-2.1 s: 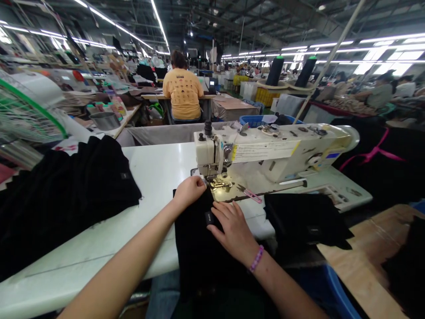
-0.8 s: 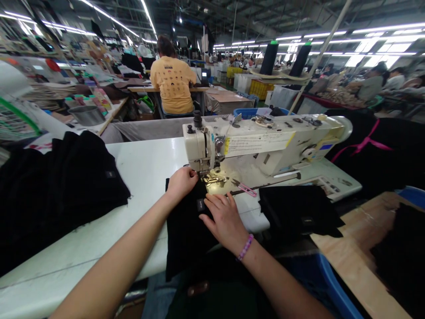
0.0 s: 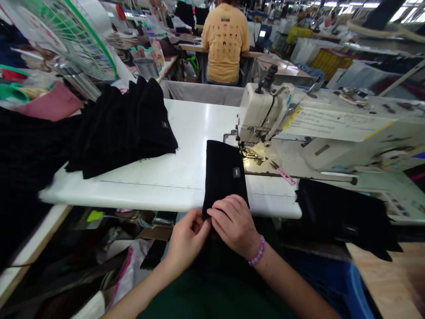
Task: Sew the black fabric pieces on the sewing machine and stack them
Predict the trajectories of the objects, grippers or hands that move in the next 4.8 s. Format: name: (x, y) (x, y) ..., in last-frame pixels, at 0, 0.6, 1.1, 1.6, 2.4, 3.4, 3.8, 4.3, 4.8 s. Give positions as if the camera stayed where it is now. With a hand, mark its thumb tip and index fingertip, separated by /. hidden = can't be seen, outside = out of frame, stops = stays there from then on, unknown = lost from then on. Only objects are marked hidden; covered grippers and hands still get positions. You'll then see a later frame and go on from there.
black fabric piece with small label: (224, 179) (215, 180) (224, 183) (234, 179) (239, 179) (239, 151) (240, 138) (240, 128) (236, 120)
left hand: (206, 220)/(204, 223) (205, 218)/(204, 228) (202, 212)/(206, 233) (203, 214)/(206, 234) (238, 209)/(242, 206) (241, 174)/(245, 165) (240, 176)/(244, 171) (239, 166)/(241, 166) (237, 154)/(240, 154)
right hand: (215, 216)/(207, 213) (217, 217)/(203, 211) (240, 205)/(229, 194) (250, 204)/(246, 216) (254, 204)/(248, 206) (248, 194)/(243, 197) (245, 178)/(243, 180) (242, 163)/(240, 165) (243, 168)/(241, 165)

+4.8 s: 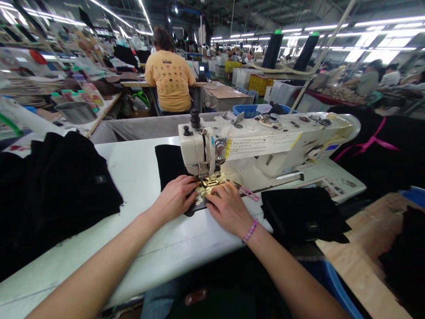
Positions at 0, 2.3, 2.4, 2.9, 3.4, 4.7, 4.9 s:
black fabric piece with small label: (173, 170) (70, 183) stops
black fabric piece with small label: (303, 213) (301, 205) (301, 205) (324, 208) (265, 289) (202, 210) (205, 208)
right hand: (208, 204)/(205, 201) (285, 227)/(283, 222) (289, 225)/(283, 223) (373, 227)/(361, 231) unknown

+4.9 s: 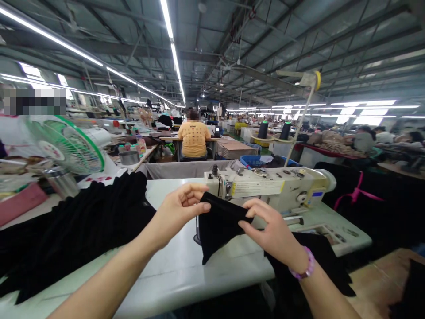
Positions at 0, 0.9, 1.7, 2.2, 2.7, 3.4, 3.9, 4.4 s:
black fabric piece with small label: (220, 222) (210, 260) (209, 235) (213, 236) (221, 254) (203, 268) (203, 260) (204, 257)
left hand: (213, 205)/(208, 193) (226, 221)/(226, 217) (186, 195)/(182, 197) (184, 209)/(179, 210) (225, 223)/(226, 226) (210, 224)/(210, 228) (210, 218)/(209, 222) (210, 216)/(209, 220)
right hand: (242, 221)/(251, 226) (230, 217)/(229, 223) (238, 211)/(232, 209) (240, 212)/(236, 212) (229, 223)/(223, 219) (225, 279)/(218, 263) (226, 256)/(212, 246) (225, 253)/(212, 243)

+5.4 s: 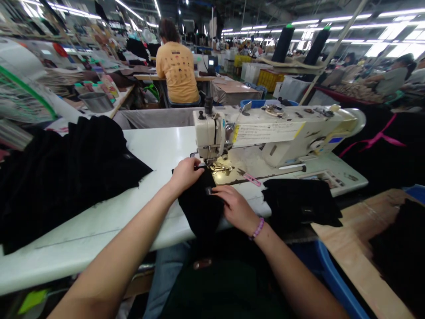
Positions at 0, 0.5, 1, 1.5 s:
black fabric piece with small label: (201, 200) (196, 202) (191, 204) (191, 205)
left hand: (202, 170)/(201, 168) (204, 240)/(202, 234) (183, 249)/(186, 249) (179, 254)/(184, 249)
right hand: (223, 202)/(209, 199) (219, 224)/(206, 221) (200, 241)/(187, 242) (195, 247)/(179, 248)

